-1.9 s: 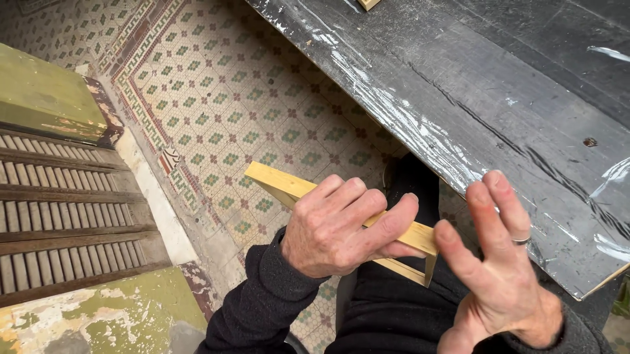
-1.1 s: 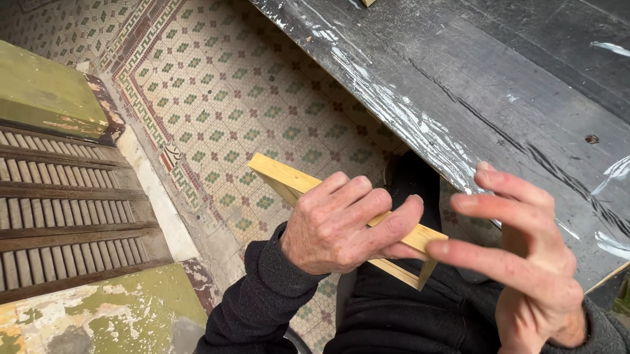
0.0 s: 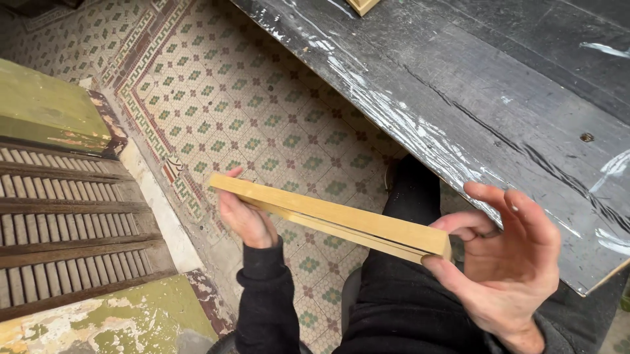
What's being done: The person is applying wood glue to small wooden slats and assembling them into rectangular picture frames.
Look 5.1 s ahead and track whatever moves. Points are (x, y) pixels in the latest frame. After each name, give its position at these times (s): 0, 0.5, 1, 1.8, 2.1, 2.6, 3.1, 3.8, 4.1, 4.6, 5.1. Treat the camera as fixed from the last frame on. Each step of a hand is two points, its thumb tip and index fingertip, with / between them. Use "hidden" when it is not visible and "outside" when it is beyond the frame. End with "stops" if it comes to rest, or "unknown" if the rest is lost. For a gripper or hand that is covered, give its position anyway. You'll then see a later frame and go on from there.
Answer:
light wooden rectangular picture frame: (330, 218) (357, 216) (368, 234) (340, 186) stops
left hand: (218, 189)/(235, 169) (399, 248)/(390, 199) (389, 234)/(383, 210) (424, 234)/(423, 210) (425, 230)/(425, 206) (432, 230)/(432, 212) (433, 230)/(433, 205) (430, 234)/(427, 212) (432, 238)/(431, 219) (429, 229)/(428, 205) (428, 229)/(427, 209)
right hand: (431, 267)/(514, 192) (421, 262)/(489, 205) (430, 284)/(464, 208) (446, 333)/(459, 209) (432, 333)/(448, 217) (531, 349)/(459, 220) outside/(466, 250) outside/(464, 225) outside/(471, 217) (514, 342)/(541, 260) outside/(525, 250)

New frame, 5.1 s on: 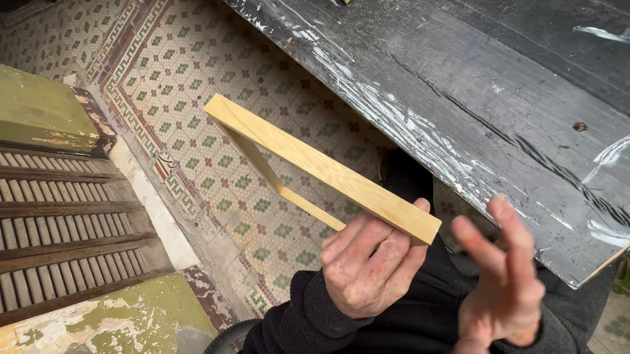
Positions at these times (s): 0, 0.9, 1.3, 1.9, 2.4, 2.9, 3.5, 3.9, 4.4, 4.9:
light wooden rectangular picture frame: (326, 186) (328, 189) (318, 192) (323, 194) (324, 194) (327, 188) (335, 190) (342, 184) (402, 71) (455, 75)
left hand: (422, 227)/(421, 207) (429, 228)/(431, 203) (423, 223)/(420, 200) (428, 227)/(428, 203) (425, 228)/(426, 206) (423, 228)/(424, 207) (430, 231)/(425, 209) (433, 237)/(439, 213) (446, 208)/(476, 186) (453, 167)/(479, 161)
right hand: outside/(524, 245) (482, 345)/(554, 270) (461, 299)/(559, 233) (478, 259)/(569, 188) (481, 309)/(569, 249) (481, 311)/(552, 214) (461, 343)/(539, 236) (461, 236)/(535, 130) (437, 261)/(420, 229) (453, 293)/(440, 232)

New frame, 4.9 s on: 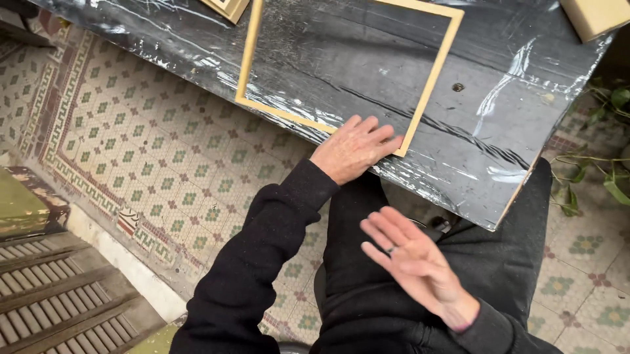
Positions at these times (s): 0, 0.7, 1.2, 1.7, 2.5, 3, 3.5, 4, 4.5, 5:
light wooden rectangular picture frame: (346, 61) (352, 81) stops
left hand: (376, 146)/(395, 134) (313, 192)/(334, 114) (241, 249)/(278, 140) (212, 247)/(241, 151) (226, 246)/(242, 180) (208, 231)/(225, 168) (242, 212)/(260, 161) (291, 206)/(303, 197) (291, 212)/(313, 204) (288, 224)/(327, 179)
right hand: (399, 267)/(378, 211) (358, 279)/(356, 185) (333, 340)/(325, 216) (313, 350)/(302, 230) (276, 301)/(268, 213) (280, 302)/(267, 216) (292, 288)/(283, 214) (378, 214)/(368, 218) (363, 201)/(358, 205) (376, 208)/(364, 215)

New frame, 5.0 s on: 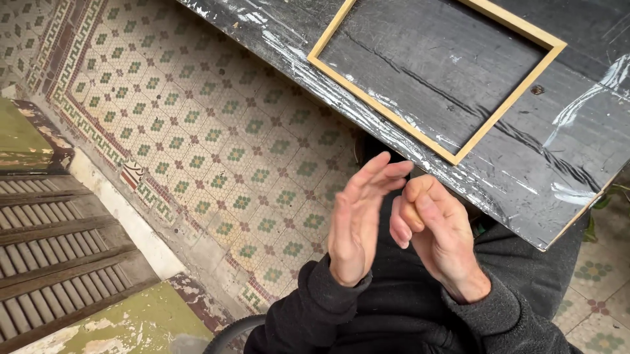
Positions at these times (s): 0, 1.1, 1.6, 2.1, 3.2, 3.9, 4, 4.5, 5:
left hand: (339, 195)/(381, 156) (320, 184)/(403, 179) (332, 207)/(414, 181) (320, 218)/(411, 193) (328, 222)/(410, 200) (340, 229)/(410, 207) (346, 232)/(417, 210) (394, 224)/(388, 180) (358, 203)/(366, 207)
right hand: (424, 194)/(408, 200) (455, 190)/(436, 213) (413, 180)/(397, 186) (414, 183)/(400, 188) (409, 202)/(395, 198) (412, 205)/(392, 209) (420, 197)/(397, 213) (416, 193)/(418, 194) (437, 189)/(416, 174)

